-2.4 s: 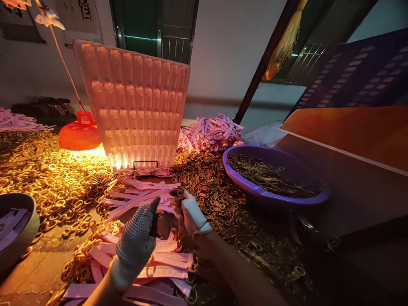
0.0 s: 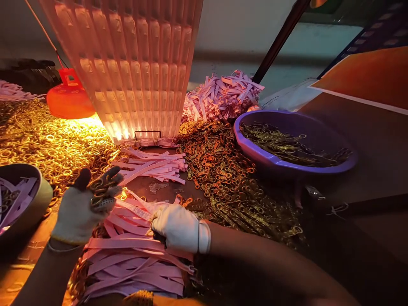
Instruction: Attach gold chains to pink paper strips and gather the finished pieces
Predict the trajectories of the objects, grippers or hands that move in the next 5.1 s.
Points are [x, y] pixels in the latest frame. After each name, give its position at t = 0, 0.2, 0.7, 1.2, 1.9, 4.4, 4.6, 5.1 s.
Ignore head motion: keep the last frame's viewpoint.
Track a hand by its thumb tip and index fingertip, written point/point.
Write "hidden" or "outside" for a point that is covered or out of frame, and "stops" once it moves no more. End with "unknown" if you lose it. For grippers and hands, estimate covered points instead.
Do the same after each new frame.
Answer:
bunch of gold ring clasps: [102, 190] [88, 193] [95, 196] [120, 201] [153, 208] [169, 232] [159, 224] [161, 225]
left hand: [91, 174]/[113, 171] [81, 181]/[93, 174] [107, 179]/[110, 163] unknown
right hand: [163, 234]/[162, 231] [161, 225]/[162, 220] unknown

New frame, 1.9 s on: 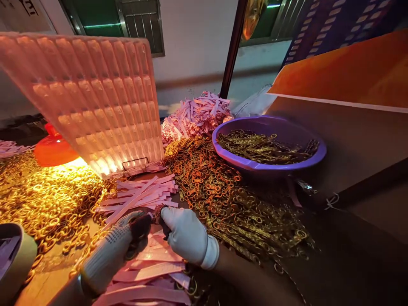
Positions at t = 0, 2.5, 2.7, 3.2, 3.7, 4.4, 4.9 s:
bunch of gold ring clasps: [134, 246] [152, 273] [141, 265] [144, 265] [145, 267] [142, 261] [139, 242]
left hand: [150, 217]/[145, 230] [167, 258]/[168, 255] [150, 235]/[156, 245] [159, 233]/[161, 233] [158, 234]/[157, 241] [155, 227]/[152, 238] [154, 187]/[157, 186]
right hand: [168, 226]/[163, 222] [161, 253]/[151, 247] [154, 229]/[157, 219] [165, 234]/[159, 231] [174, 235]/[172, 238] [165, 232]/[171, 239] [168, 222]/[171, 231]

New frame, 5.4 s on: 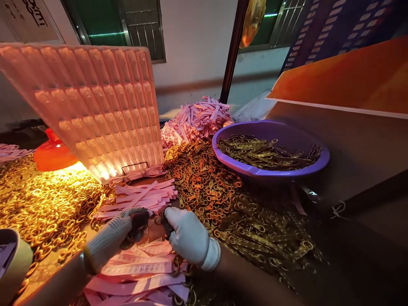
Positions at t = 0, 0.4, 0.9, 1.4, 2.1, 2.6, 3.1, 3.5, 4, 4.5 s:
bunch of gold ring clasps: [134, 235] [132, 242] [130, 252] [128, 263] [140, 278] [144, 284] [143, 275] [142, 269] [128, 266] hidden
gold chain piece: hidden hidden hidden hidden [238, 238] [166, 248] [164, 245] [165, 236] [153, 221] [158, 224]
left hand: [148, 213]/[148, 222] [156, 241]/[151, 244] [150, 246]/[153, 246] [132, 247]/[138, 240] [155, 252]/[155, 257] [160, 247]/[161, 255] unknown
right hand: [172, 228]/[166, 225] [166, 238]/[162, 236] [161, 253]/[161, 255] [233, 236]/[232, 240] [243, 239]/[231, 232] [170, 256]/[155, 242] [173, 248]/[153, 234] [161, 222]/[158, 213] [146, 216]/[155, 213] [144, 219]/[156, 218]

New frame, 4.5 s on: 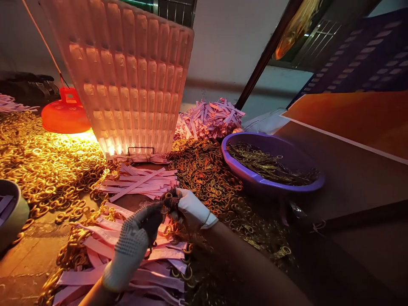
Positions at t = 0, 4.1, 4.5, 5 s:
bunch of gold ring clasps: hidden hidden [150, 246] [155, 258]
gold chain piece: hidden [210, 243] [213, 250] [173, 229]
right hand: [160, 199]/[166, 201] [219, 229]/[216, 229] [227, 230]/[220, 219] [179, 227]/[173, 222]

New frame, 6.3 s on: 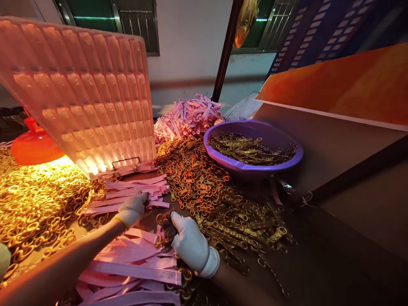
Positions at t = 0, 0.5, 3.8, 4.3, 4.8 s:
bunch of gold ring clasps: [130, 243] [121, 228] hidden hidden [110, 281]
gold chain piece: [163, 231] [157, 225] hidden hidden hidden
left hand: [146, 203]/[150, 195] [139, 201]/[140, 209] unknown
right hand: [174, 230]/[167, 227] [161, 217]/[157, 215] unknown

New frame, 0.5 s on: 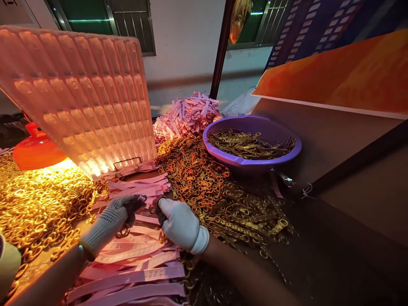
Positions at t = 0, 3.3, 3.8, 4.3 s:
bunch of gold ring clasps: [124, 228] hidden hidden [115, 277]

